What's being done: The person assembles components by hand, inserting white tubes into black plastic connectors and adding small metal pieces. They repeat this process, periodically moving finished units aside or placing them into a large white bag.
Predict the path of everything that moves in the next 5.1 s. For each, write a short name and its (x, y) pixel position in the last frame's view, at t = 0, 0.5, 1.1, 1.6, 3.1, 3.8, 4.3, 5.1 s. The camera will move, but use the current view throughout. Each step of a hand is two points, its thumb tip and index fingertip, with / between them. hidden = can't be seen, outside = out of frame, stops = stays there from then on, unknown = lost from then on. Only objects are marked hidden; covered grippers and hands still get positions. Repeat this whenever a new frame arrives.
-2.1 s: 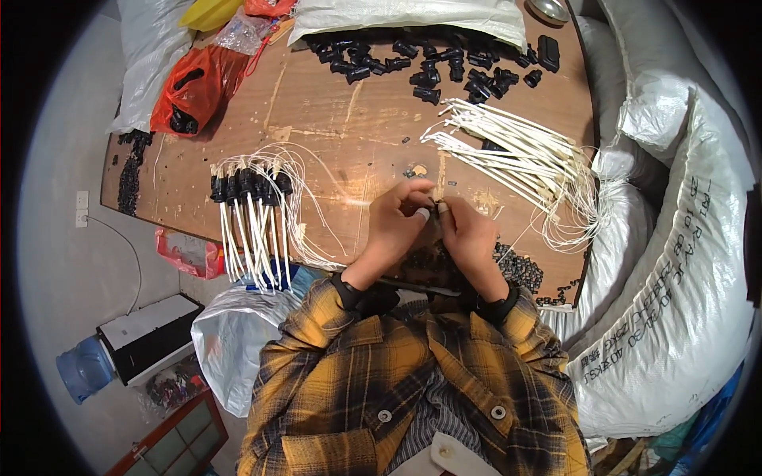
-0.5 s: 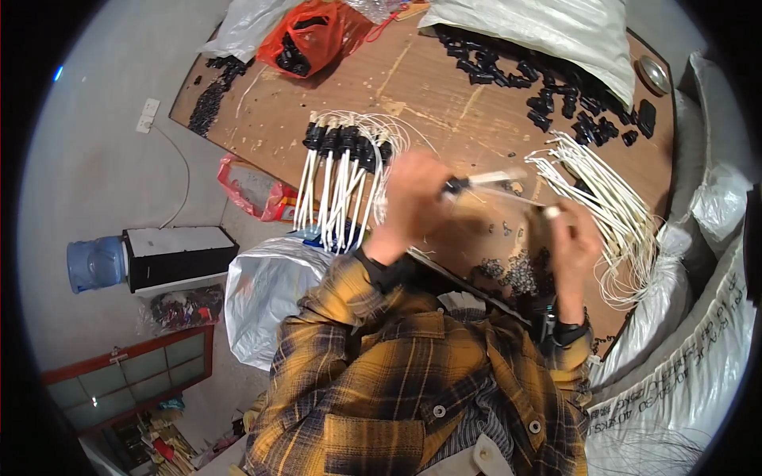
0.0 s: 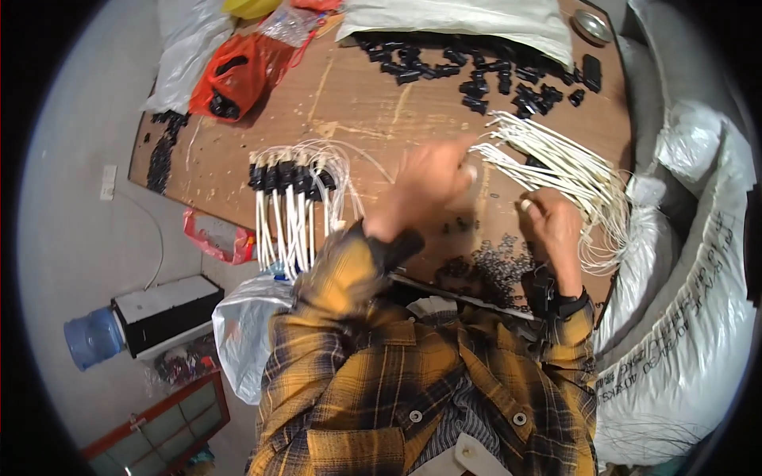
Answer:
black plastic connector: (475, 105) (463, 146) (446, 200) (444, 199) (459, 208) (467, 228) (473, 238) hidden
white tube with string: hidden (514, 186) (476, 216) (420, 199) (425, 211) (425, 233) (433, 253) (434, 242)
left hand: (460, 173)/(469, 139) (449, 130)/(448, 111) (436, 198)/(456, 191) (442, 213)/(468, 194) (446, 216)/(464, 199) (462, 236)/(480, 219) (444, 199)/(456, 187) (489, 235)/(509, 231)
right hand: (525, 211)/(525, 203) (550, 212)/(548, 204) (505, 232)/(499, 215) (579, 259)/(590, 227) (493, 228)/(492, 216) (480, 237)/(476, 224) (480, 234)/(481, 229) (492, 223)/(487, 215)

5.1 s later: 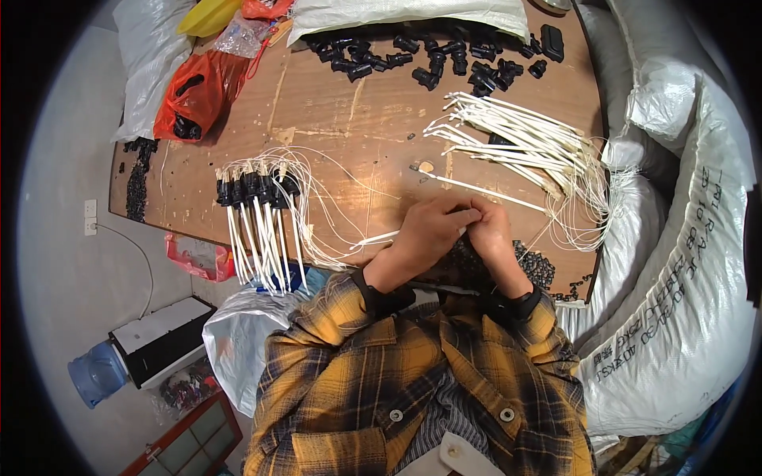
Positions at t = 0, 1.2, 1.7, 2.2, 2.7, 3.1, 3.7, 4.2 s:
black plastic connector: hidden (427, 207) (436, 217) (308, 187) stops
white tube with string: (399, 234) (401, 211) (369, 227) (303, 231) stops
black plastic connector: (425, 79) (425, 79) (425, 79) (425, 79) (380, 134) (343, 185) (404, 194) (433, 211)
white tube with string: (482, 190) (482, 190) (482, 190) (482, 190) (461, 196) (450, 189) (435, 208) (381, 216)
left hand: (456, 220)/(476, 212) (425, 218)/(442, 195) (415, 216)/(420, 205) (384, 189)/(378, 155) (417, 107)/(413, 90) (341, 190)/(352, 172) (392, 195)/(412, 184) (426, 205)/(433, 199)
right hand: (460, 207)/(454, 199) (459, 222)/(454, 206) (448, 215)/(448, 207) (447, 233)/(446, 221) (516, 209)/(510, 201) (490, 217)/(481, 206) (479, 227)/(471, 210) (484, 213)/(483, 190)

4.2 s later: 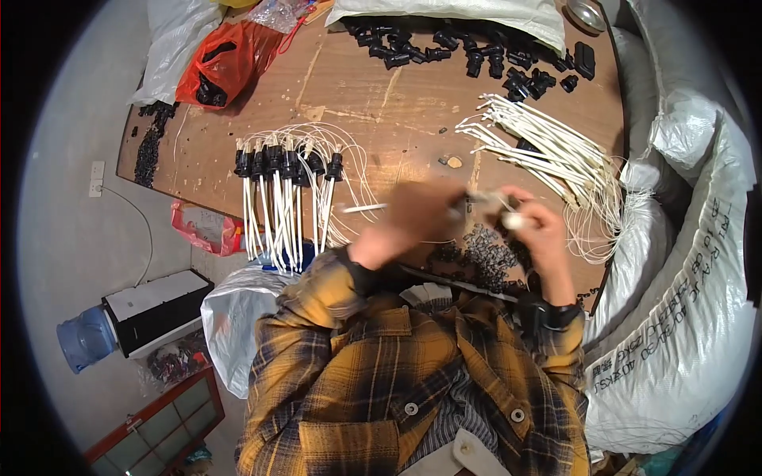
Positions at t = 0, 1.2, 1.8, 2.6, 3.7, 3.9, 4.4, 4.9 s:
black plastic connector: (458, 206) (452, 221) (466, 220) (467, 209) (461, 209) (458, 216) (452, 208) (468, 222)
white tube with string: (411, 203) (403, 224) (419, 223) (426, 206) (419, 214) (413, 217) (421, 202) (398, 205)
left hand: (451, 199)/(459, 195) (444, 226)/(466, 204) (434, 167)/(448, 156) (464, 211)/(475, 200) (455, 209)/(457, 203) (446, 201)/(451, 192) (445, 216)/(469, 191) (451, 228)/(464, 212)
right hand: (508, 214)/(509, 191) (468, 225)/(462, 211) (480, 216)/(478, 210) (482, 213)/(480, 204) (469, 218)/(470, 208) (469, 224)/(469, 211) (479, 223)/(475, 207) (463, 230)/(472, 225)

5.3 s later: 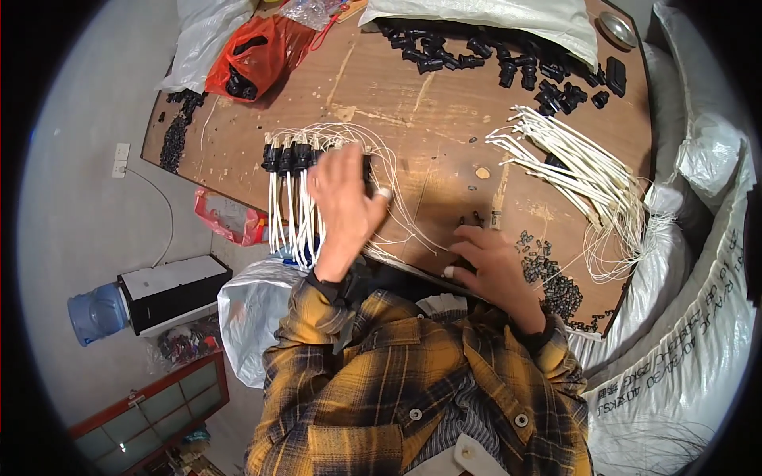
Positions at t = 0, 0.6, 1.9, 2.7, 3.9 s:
black plastic connector: (430, 65) hidden (476, 198) (483, 217) (507, 223)
white tube with string: hidden (525, 176) (460, 207) (427, 216) (435, 234)
left hand: (362, 174)/(349, 150) (437, 97)/(439, 82) (473, 207)/(483, 192) (468, 224)/(489, 208) (495, 218)/(505, 213)
right hand: (462, 252)/(466, 236) (568, 220)/(569, 215) (491, 236)/(493, 221) (498, 227)/(496, 215) (506, 216)/(505, 216)

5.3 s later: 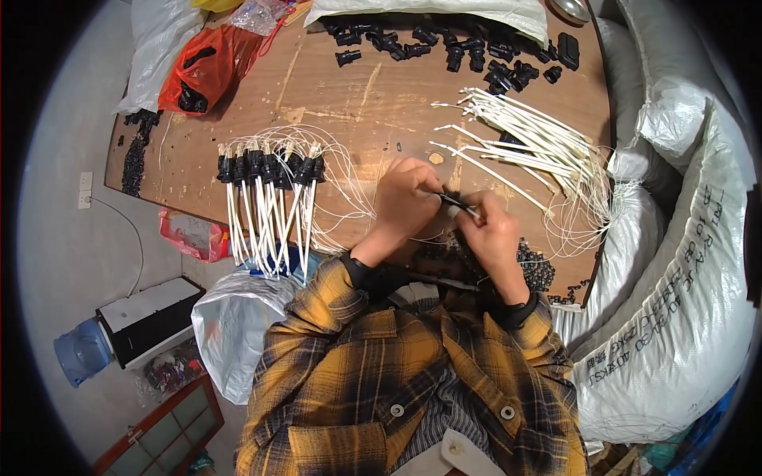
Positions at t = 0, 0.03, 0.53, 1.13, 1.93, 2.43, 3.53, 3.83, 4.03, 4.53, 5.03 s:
black plastic connector: (452, 200) (455, 195) (439, 206) (420, 229) (396, 258) (394, 261) hidden hidden hidden hidden hidden
white tube with string: (411, 186) (412, 187) (382, 193) (343, 201) (358, 229) (368, 245) hidden hidden hidden hidden hidden
bunch of white tubes with black connectors: (267, 198) (267, 198) (267, 198) (267, 198) (267, 198) (267, 198) (279, 188) (271, 186) (261, 179) (233, 179) (233, 179)
left hand: (432, 193)/(441, 183) (434, 194)/(443, 182) (441, 222)/(452, 197) (405, 216)/(404, 207) (393, 272)/(400, 272) (388, 266)/(396, 275) (243, 162)/(230, 146) (255, 173)/(232, 141) (244, 170)/(222, 142) (373, 284)/(402, 223) (392, 50)/(383, 30)
right hand: (465, 209)/(466, 199) (464, 209)/(465, 199) (476, 222)/(467, 206) (420, 210)/(424, 204) (402, 260)/(390, 248) (401, 261)/(403, 251) (334, 197)/(352, 152) (307, 200)/(322, 161) (292, 188)/(300, 157) (377, 200)/(378, 180) (540, 80)/(540, 66)

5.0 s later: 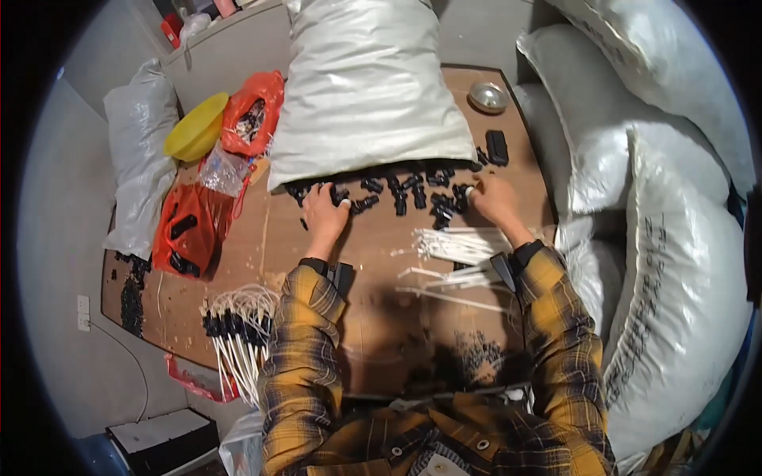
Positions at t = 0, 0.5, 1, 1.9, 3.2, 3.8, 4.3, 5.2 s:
white tube with string: (462, 302) (462, 302) (462, 302) (462, 302) (462, 302) (462, 302) (462, 314) (431, 331)
black plastic connector: hidden hidden hidden hidden (373, 344) (373, 344) (373, 344) (382, 331)
pile of black plastic connectors: (399, 190) (375, 178) (370, 193) (386, 205) (376, 211) stops
white woven sack of connectors: (367, 93) (362, 90) (361, 104) (354, 158) stops
bundle of white tubes with strings: (467, 252) (467, 252) (467, 252) (477, 259) (475, 277) stops
left hand: (343, 203)/(331, 184) (333, 145)/(319, 135) (340, 175)/(329, 150) (357, 219)/(363, 195) (322, 353)/(324, 335) (218, 400)/(187, 395) (377, 350)/(373, 329) (382, 342)/(389, 317)
right hand: (473, 192)/(470, 177) (408, 147)/(412, 131) (385, 167)/(393, 145) (477, 220)/(472, 195) (501, 351)/(502, 343) (503, 306)/(499, 296) (502, 309)/(500, 299) (479, 322)/(476, 318)

